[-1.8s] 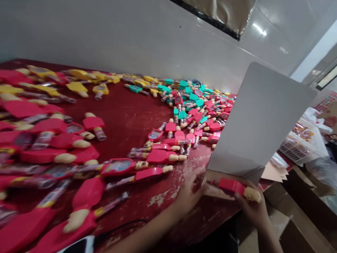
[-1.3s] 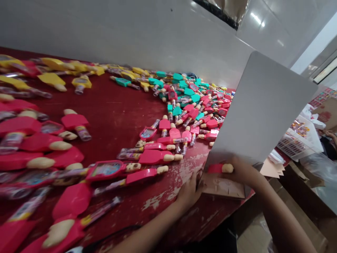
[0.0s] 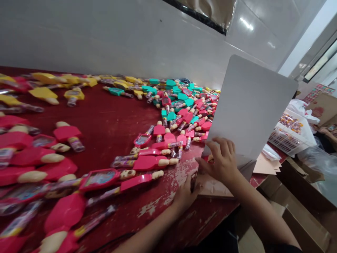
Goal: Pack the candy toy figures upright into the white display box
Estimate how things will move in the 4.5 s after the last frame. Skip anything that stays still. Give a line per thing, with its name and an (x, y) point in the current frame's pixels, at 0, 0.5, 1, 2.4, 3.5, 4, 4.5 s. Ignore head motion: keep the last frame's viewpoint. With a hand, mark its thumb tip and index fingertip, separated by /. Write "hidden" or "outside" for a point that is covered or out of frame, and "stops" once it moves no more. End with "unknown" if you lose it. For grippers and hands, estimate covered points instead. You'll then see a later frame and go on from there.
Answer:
red candy toy figure: (136, 183) (136, 183) (136, 183) (211, 183) (205, 173) stops
red candy toy figure: (146, 163) (146, 163) (146, 163) (146, 163) (150, 163) (197, 197) (212, 199)
left hand: (199, 183)/(195, 173) (198, 183)/(195, 174) (191, 188)/(188, 173) (212, 155)/(208, 160) (148, 176)/(146, 156) (188, 204)/(195, 190) (198, 182)/(197, 183)
right hand: (197, 157)/(204, 142) (178, 164)/(188, 131) (179, 191)/(190, 160) (215, 178)/(215, 180) (237, 202)/(231, 173) (215, 215)/(213, 188) (214, 199)/(216, 200)

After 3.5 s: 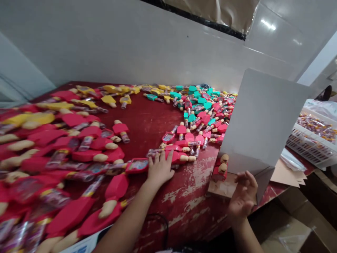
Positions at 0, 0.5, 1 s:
red candy toy figure: (173, 157) (213, 192) (226, 196)
left hand: (172, 169)/(171, 151) (204, 198)/(211, 186) (213, 181)/(212, 181)
right hand: (250, 205)/(246, 175) (228, 211)/(227, 186) (228, 199)/(229, 200)

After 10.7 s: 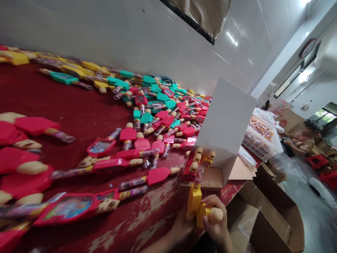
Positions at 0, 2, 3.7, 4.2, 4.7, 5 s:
yellow candy toy figure: (204, 215) (205, 166) (202, 165) stops
yellow candy toy figure: (194, 200) (197, 201) (208, 183) (202, 197) (203, 197) (207, 176)
left hand: (206, 218)/(204, 213) (203, 210)/(200, 205) unknown
right hand: (204, 218)/(205, 209) (207, 168)/(211, 163) (215, 177)/(214, 182) (204, 200)/(201, 205) (207, 195)/(206, 199) (214, 167)/(215, 173)

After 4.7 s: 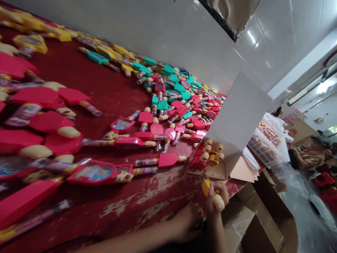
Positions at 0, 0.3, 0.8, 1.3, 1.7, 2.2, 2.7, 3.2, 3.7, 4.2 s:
yellow candy toy figure: (208, 189) (214, 170) (221, 182) (216, 165) (212, 174) (215, 176) (217, 178) (221, 170) (223, 201) (210, 188)
right hand: (212, 188)/(210, 191) (221, 163)/(221, 169) (229, 177)/(229, 182) (224, 158)/(224, 163) (219, 168)/(221, 174) (223, 168)/(224, 175) (223, 171)/(223, 178) (216, 166)/(218, 171) (233, 195)/(232, 200) (213, 185)/(213, 190)

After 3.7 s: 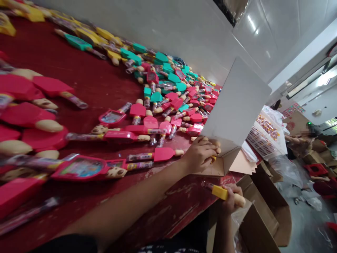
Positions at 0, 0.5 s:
yellow candy toy figure: (220, 193) (207, 180)
right hand: (230, 186)/(229, 191) (211, 177)/(210, 182)

